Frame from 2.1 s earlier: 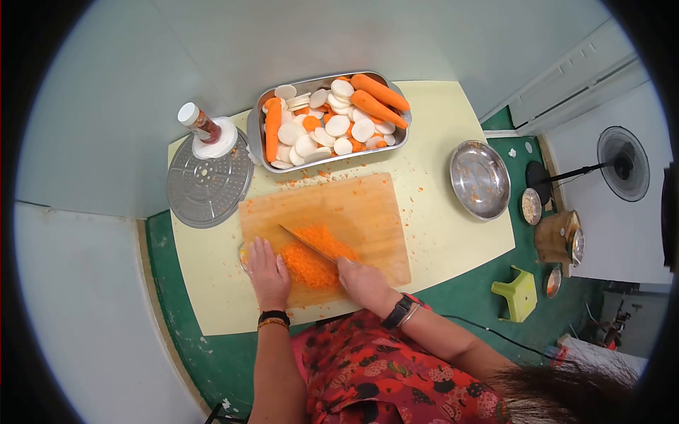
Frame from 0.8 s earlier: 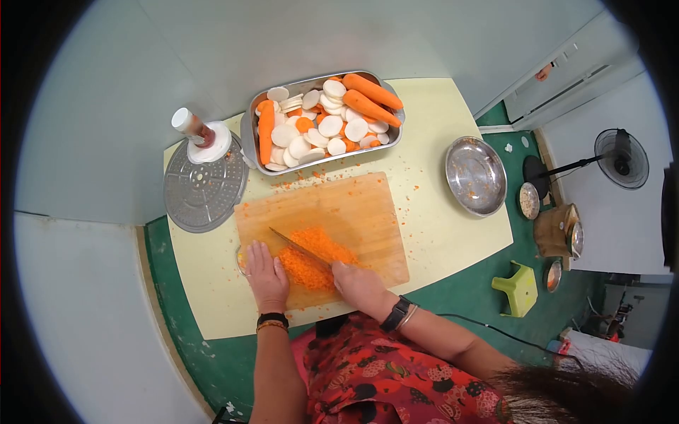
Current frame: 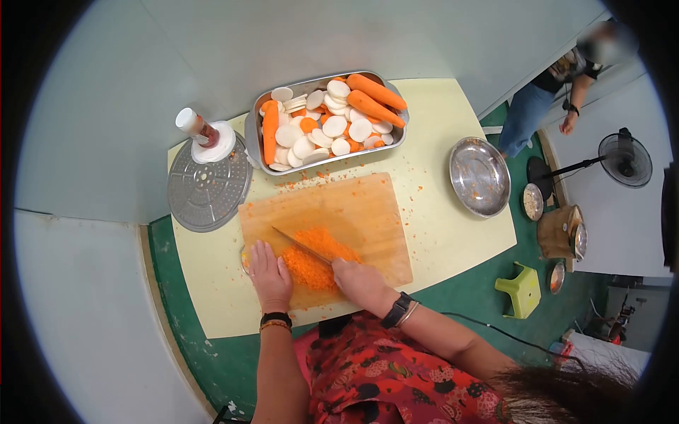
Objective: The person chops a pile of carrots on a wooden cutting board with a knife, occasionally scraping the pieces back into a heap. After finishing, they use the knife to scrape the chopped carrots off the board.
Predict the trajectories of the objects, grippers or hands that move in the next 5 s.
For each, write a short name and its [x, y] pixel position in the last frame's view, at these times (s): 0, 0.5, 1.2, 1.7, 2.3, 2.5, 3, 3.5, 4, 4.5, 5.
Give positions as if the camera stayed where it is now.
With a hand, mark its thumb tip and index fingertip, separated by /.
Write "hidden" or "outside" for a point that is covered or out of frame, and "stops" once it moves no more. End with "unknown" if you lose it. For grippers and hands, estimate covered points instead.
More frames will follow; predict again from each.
kitchen knife: [308, 249] [304, 248] [304, 250] [313, 249] [318, 254] [329, 257] stops
right hand: [339, 274]/[342, 271] [335, 271]/[338, 269] [337, 275]/[339, 273] [343, 274]/[347, 270] [348, 279]/[351, 276] [361, 282]/[365, 279] [359, 282]/[363, 279] [362, 283]/[366, 279] [362, 279]/[367, 275] [356, 279]/[360, 276] [356, 276]/[360, 273]

